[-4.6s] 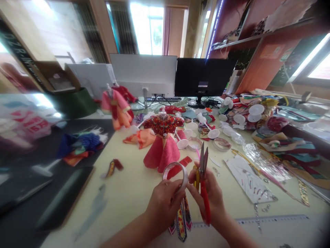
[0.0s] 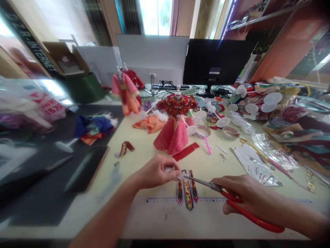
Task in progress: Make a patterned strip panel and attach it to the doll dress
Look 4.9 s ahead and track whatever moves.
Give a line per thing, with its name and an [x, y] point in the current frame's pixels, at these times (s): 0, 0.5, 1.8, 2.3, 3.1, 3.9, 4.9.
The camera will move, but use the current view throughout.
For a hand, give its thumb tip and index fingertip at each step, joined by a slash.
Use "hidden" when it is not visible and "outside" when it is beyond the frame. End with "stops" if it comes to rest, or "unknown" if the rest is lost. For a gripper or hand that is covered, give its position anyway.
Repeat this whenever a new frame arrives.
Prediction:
red and yellow scissors: [216, 187] [217, 187] [209, 188] [208, 188] [204, 185] stops
white tape roll: [171, 172] [171, 172] [174, 164] stops
left hand: [179, 173]/[179, 177] [179, 174]/[179, 176] [181, 160]/[177, 164] [181, 160]/[177, 163] [182, 160]/[179, 165] stops
right hand: [224, 206]/[214, 192] [223, 198]/[211, 186] [205, 208]/[201, 182] [204, 210]/[199, 183] [199, 204]/[197, 180] stops

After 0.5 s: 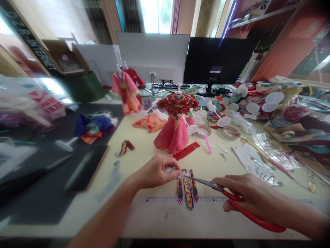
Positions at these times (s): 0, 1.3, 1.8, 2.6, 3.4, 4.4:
red and yellow scissors: [218, 187] [210, 188] [208, 188] [204, 185] stops
white tape roll: [171, 172] [175, 164] stops
left hand: [179, 173]/[179, 176] [182, 159]/[177, 163] [181, 159]/[178, 163] [182, 160]/[179, 165] stops
right hand: [223, 198]/[212, 186] [206, 208]/[202, 182] [205, 209]/[200, 183] [199, 204]/[198, 180] stops

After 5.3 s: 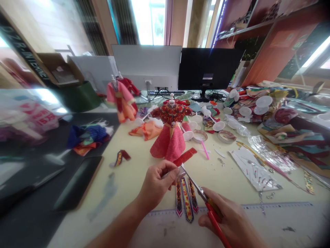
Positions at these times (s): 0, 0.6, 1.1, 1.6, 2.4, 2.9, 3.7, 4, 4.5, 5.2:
red and yellow scissors: [204, 196] [223, 200] [219, 212] [219, 214] [230, 216] [231, 215] [231, 215] [230, 215] [232, 215] [234, 215]
white tape roll: [172, 175] [145, 182] [142, 183] stops
small white tape piece: [183, 166] [195, 176] [187, 197] [188, 200] [199, 200] [200, 199] [201, 198] stops
left hand: [179, 169]/[177, 174] [154, 180]/[158, 168] [179, 194]/[179, 200] [190, 199]/[187, 205] [185, 177]/[183, 183] [183, 175]/[181, 180] [184, 176]/[181, 181] [184, 176]/[181, 180] [181, 177]/[181, 179] [181, 177]/[182, 180]
right hand: [199, 215]/[198, 191] [225, 214]/[221, 190] [225, 221]/[215, 200] [225, 225]/[216, 202] [238, 226]/[226, 205] [239, 228]/[229, 206] [238, 227]/[227, 203] [238, 228]/[228, 204] [239, 228]/[229, 204] [242, 227]/[231, 204]

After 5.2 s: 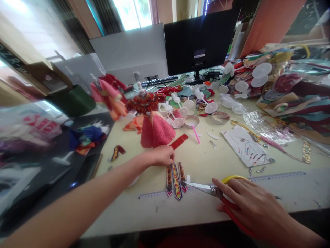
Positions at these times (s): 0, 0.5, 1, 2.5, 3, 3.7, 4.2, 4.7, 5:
red and yellow scissors: [216, 191] [214, 190] [206, 188] [202, 187] [202, 186] [202, 186] [200, 174] [198, 171] [197, 170]
small white tape piece: [188, 178] [187, 177] [180, 177] hidden hidden hidden hidden hidden hidden
right hand: [222, 201]/[214, 182] [220, 200]/[213, 181] [213, 197]/[205, 180] [211, 196]/[204, 179] [210, 197]/[203, 179] [211, 194]/[203, 178] [210, 179]/[202, 168] [207, 176]/[201, 165] [207, 175]/[202, 166]

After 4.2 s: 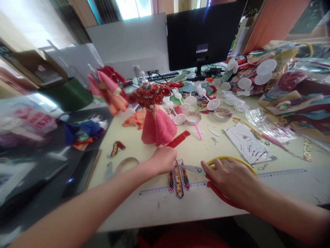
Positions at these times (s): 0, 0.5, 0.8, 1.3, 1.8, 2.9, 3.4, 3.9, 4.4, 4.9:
red and yellow scissors: [203, 171] [200, 167] [200, 167] [199, 166] [199, 166] [199, 166] [199, 166] [213, 159] [219, 176] [212, 191]
small white tape piece: hidden hidden hidden hidden hidden hidden hidden [186, 148] [192, 161] [185, 181]
left hand: [172, 159]/[173, 164] [173, 159]/[173, 164] [172, 160]/[173, 164] [172, 159]/[174, 160] [172, 166]/[171, 170] [170, 165]/[171, 159] [176, 173]/[178, 169] [180, 181]/[179, 167] [179, 181]/[180, 167] [176, 180]/[180, 189]
right hand: [213, 176]/[204, 164] [210, 172]/[203, 161] [209, 172]/[205, 163] [212, 169]/[206, 167] [212, 168]/[205, 166] [212, 170]/[205, 166] [212, 169]/[205, 164] [220, 167]/[214, 154] [225, 186]/[218, 167] [218, 199]/[209, 180]

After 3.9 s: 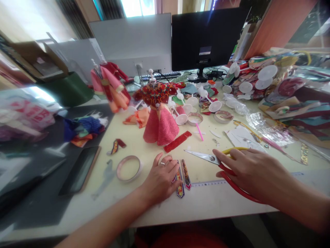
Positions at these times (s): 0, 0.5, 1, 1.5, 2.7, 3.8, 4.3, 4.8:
red and yellow scissors: [216, 160] [221, 177] [214, 191] [211, 196] [216, 193] stops
small white tape piece: [189, 148] [194, 161] [186, 180] [184, 189] [183, 185] stops
left hand: [182, 181]/[181, 167] [181, 180]/[182, 167] [179, 179]/[182, 188] [184, 185]/[184, 192] [184, 187]/[186, 189] [184, 188]/[184, 192] stops
right hand: [222, 167]/[216, 154] [227, 186]/[220, 167] [220, 199]/[211, 180] [218, 200]/[206, 184] [221, 204]/[210, 182] [220, 202]/[211, 182] stops

